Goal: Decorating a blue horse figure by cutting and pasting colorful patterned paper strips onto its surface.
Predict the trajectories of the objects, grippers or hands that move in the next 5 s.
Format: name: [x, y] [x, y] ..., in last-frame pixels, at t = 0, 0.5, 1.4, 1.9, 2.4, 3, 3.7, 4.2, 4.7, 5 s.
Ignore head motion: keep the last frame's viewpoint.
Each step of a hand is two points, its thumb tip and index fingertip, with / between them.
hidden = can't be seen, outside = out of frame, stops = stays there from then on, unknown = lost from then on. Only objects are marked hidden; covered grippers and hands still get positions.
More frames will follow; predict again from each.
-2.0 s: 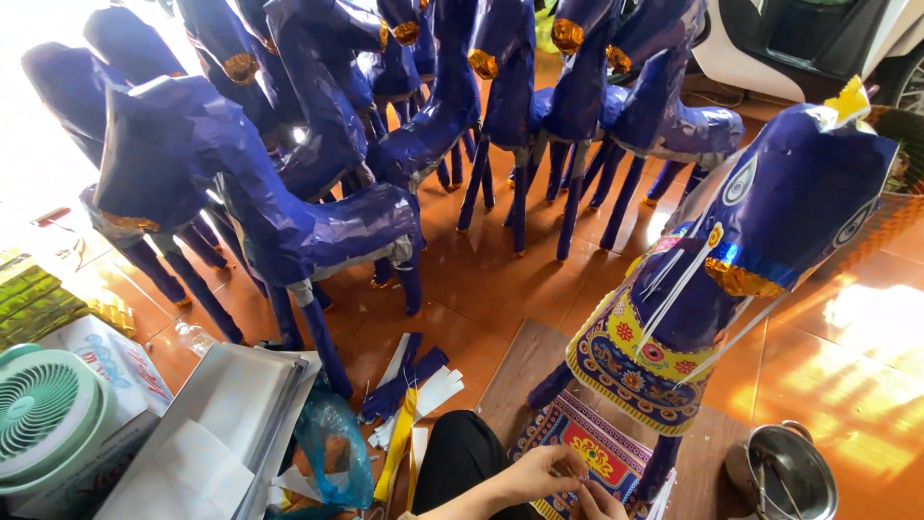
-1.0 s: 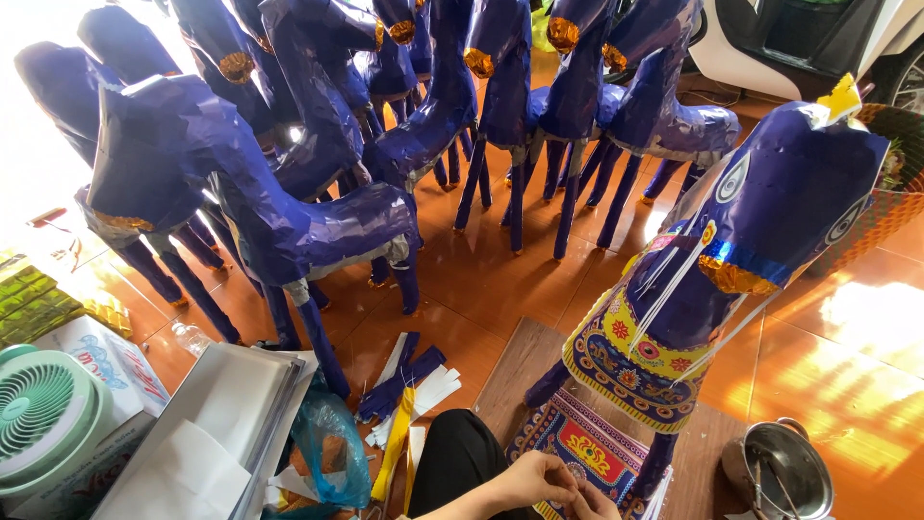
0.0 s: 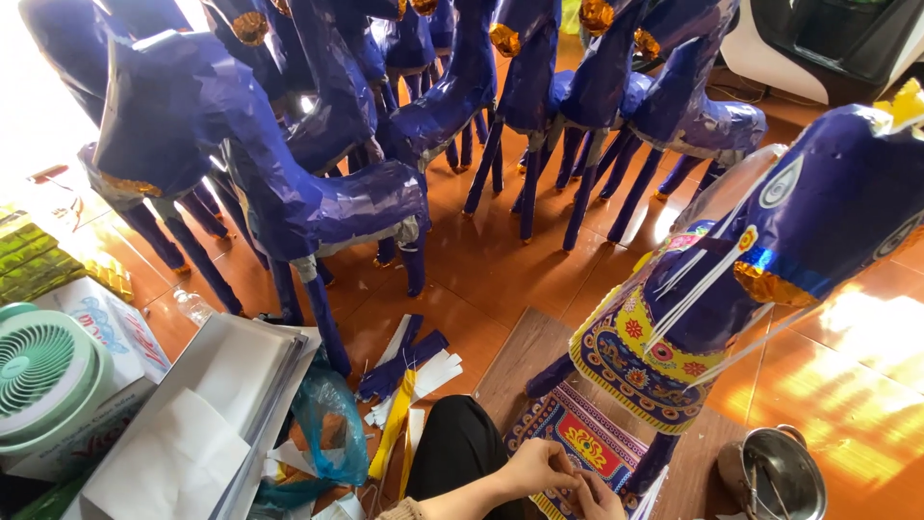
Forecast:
left hand: [577, 484]/[563, 480] [574, 487]/[560, 485] [572, 496]/[574, 488] [570, 492]/[569, 491] [571, 476]/[571, 482] [571, 494]/[574, 490] [558, 500]/[551, 494] [555, 466]/[552, 474] [638, 295]/[674, 279] [704, 240]/[766, 210]
right hand: [577, 478]/[568, 477] [578, 485]/[571, 482] [572, 485]/[565, 489] [571, 485]/[563, 487] [568, 479]/[560, 481] [570, 483]/[563, 485] [552, 498]/[547, 484] [552, 479]/[548, 471] [790, 380]/[777, 373] [877, 302]/[893, 256]

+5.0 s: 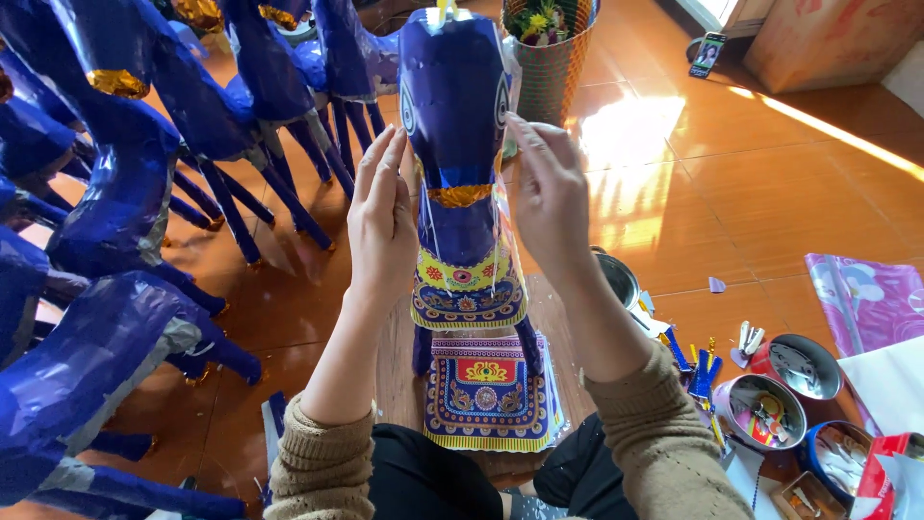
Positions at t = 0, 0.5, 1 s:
left hand: [392, 185]/[404, 134] [418, 170]/[423, 127] [412, 335]/[412, 322]
right hand: [525, 150]/[506, 111] [511, 160]/[498, 118] [546, 371]/[547, 376]

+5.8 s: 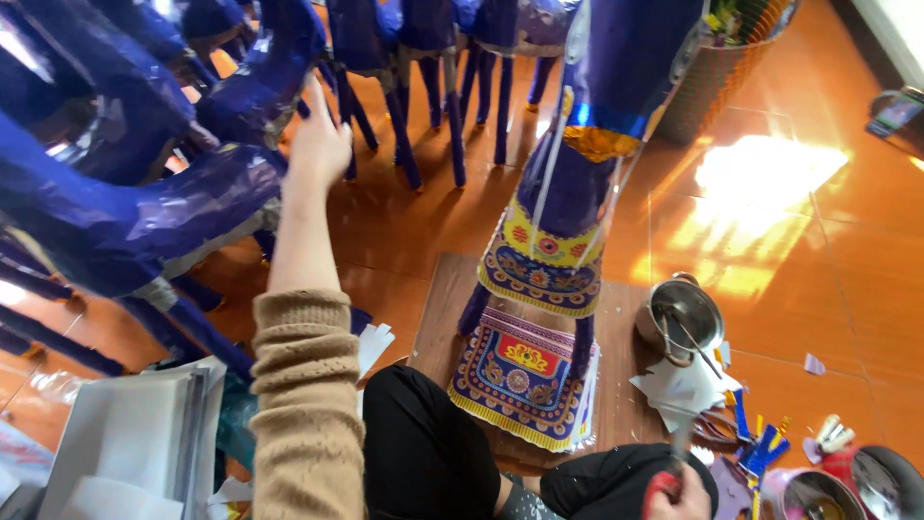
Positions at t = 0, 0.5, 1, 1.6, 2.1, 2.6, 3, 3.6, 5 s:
red-handled scissors: [673, 469] [660, 432] [545, 404] [552, 414] [548, 401] [554, 400] [559, 394] [564, 396] [556, 393]
left hand: [340, 130]/[304, 77] [377, 267]/[377, 237] [310, 469]/[310, 461] outside outside outside outside outside outside
right hand: [663, 488]/[669, 468] [653, 456]/[672, 438] [558, 420]/[554, 394] [569, 435]/[565, 410] [565, 422]/[562, 399] [567, 417]/[565, 395] [569, 405]/[566, 388] [578, 411]/[575, 392] [572, 406]/[568, 389]

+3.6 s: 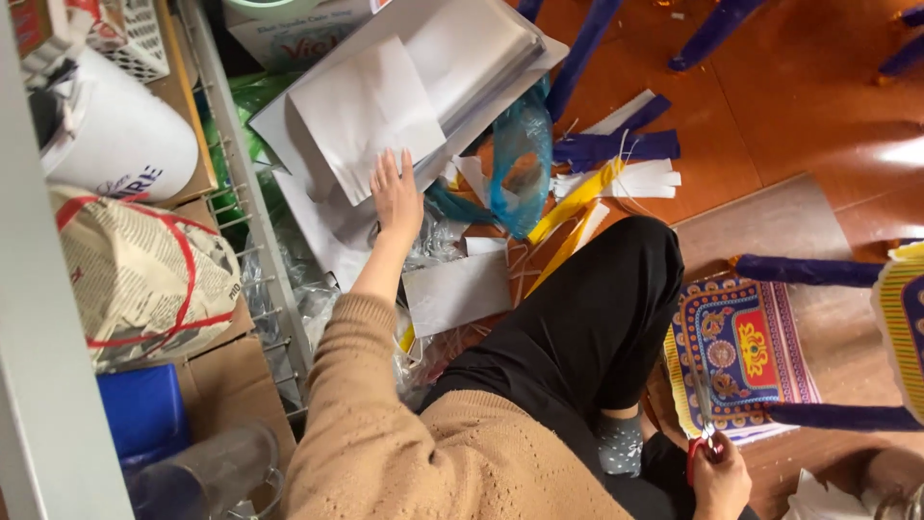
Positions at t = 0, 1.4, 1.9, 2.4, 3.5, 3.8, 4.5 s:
white paper scrap with cut-out edges: [326, 231] [427, 185] [495, 249] stops
clear plastic bag with yellow label: [407, 344] [407, 344] [407, 344] [398, 339] [480, 361] stops
left hand: [418, 193]/[405, 150] [412, 230]/[404, 205] [341, 229]/[337, 217] [349, 299]/[339, 297] [386, 265]/[381, 264] [439, 272]/[435, 269] [423, 231]/[411, 223]

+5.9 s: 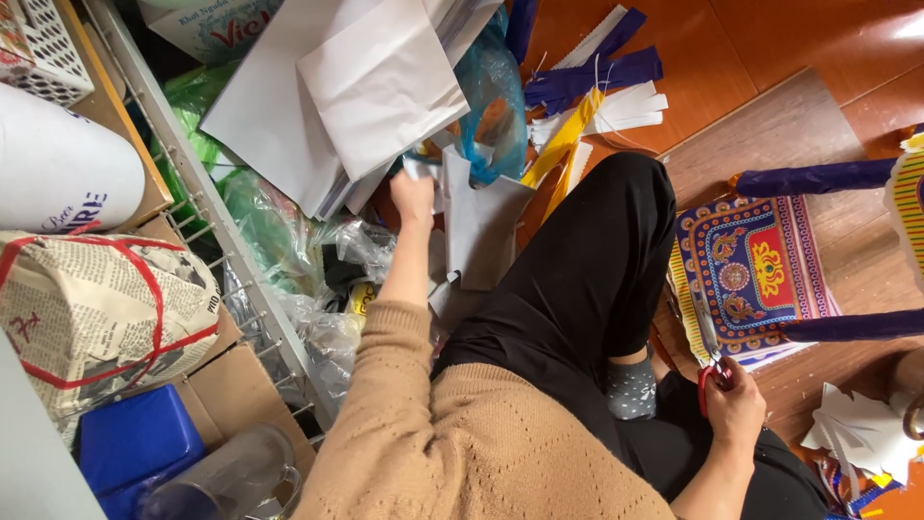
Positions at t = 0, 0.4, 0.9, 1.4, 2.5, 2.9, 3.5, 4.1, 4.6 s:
red-handled scissors: [713, 354] [708, 349] [547, 333] [568, 345] stops
bunch of small white and silver foil papers: [420, 169] [366, 97] [542, 194] [619, 295] [626, 304] [588, 305] [604, 298] [628, 302] [624, 306]
left hand: [425, 172]/[427, 172] [384, 117]/[381, 101] [541, 218]/[532, 187] [617, 317]/[615, 295] [598, 286]/[601, 260] [595, 297]/[604, 284] [581, 283]/[582, 289] [445, 213]/[401, 195] [449, 200]/[449, 200]
right hand: [705, 372]/[727, 361] [702, 372]/[721, 356] [565, 356]/[565, 332] [636, 299]/[640, 294] [676, 307]/[674, 310] [608, 309]/[602, 305] [627, 307]/[621, 301] [646, 301]/[683, 278] [642, 303]/[674, 283]

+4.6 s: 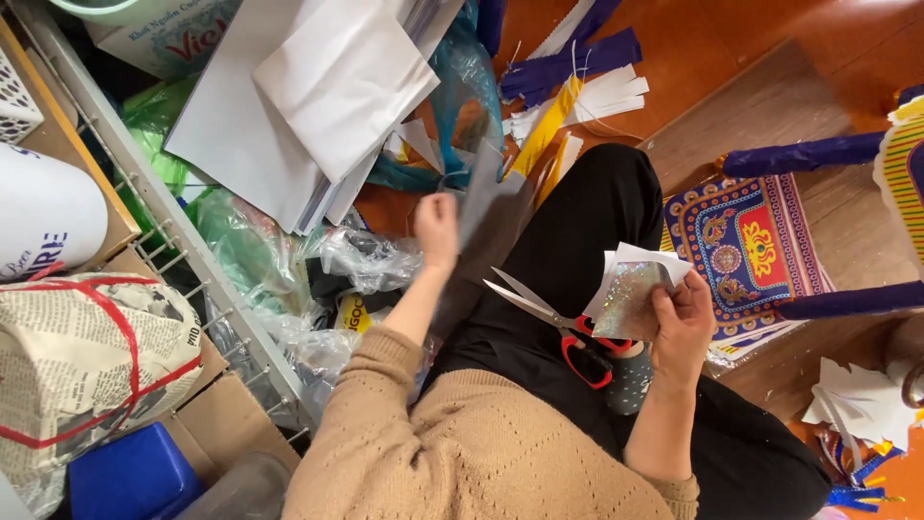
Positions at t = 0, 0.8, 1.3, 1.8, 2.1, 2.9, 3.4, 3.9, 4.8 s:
bunch of small white and silver foil papers: [632, 293] [621, 301] [613, 282] [612, 276] [612, 284] [588, 279] [593, 261] [569, 298] [567, 312]
small curled white paper piece: hidden [435, 198] [572, 260] hidden hidden hidden hidden hidden hidden
white paper scrap with cut-out edges: [484, 209] [514, 215] stops
left hand: [449, 200]/[449, 200] [429, 192]/[426, 183] [564, 267]/[580, 234] [603, 289]/[601, 246] [610, 298]/[605, 271] [584, 255]/[579, 236] [593, 281]/[604, 237] [566, 285]/[564, 286] [574, 297]/[584, 292]
right hand: [651, 290]/[683, 267] [640, 296]/[654, 280] [634, 280]/[636, 275] [633, 279]/[642, 255] [626, 290]/[669, 251] [630, 296]/[642, 287] [580, 291]/[602, 262] [607, 281]/[611, 253] [579, 285]/[588, 272]

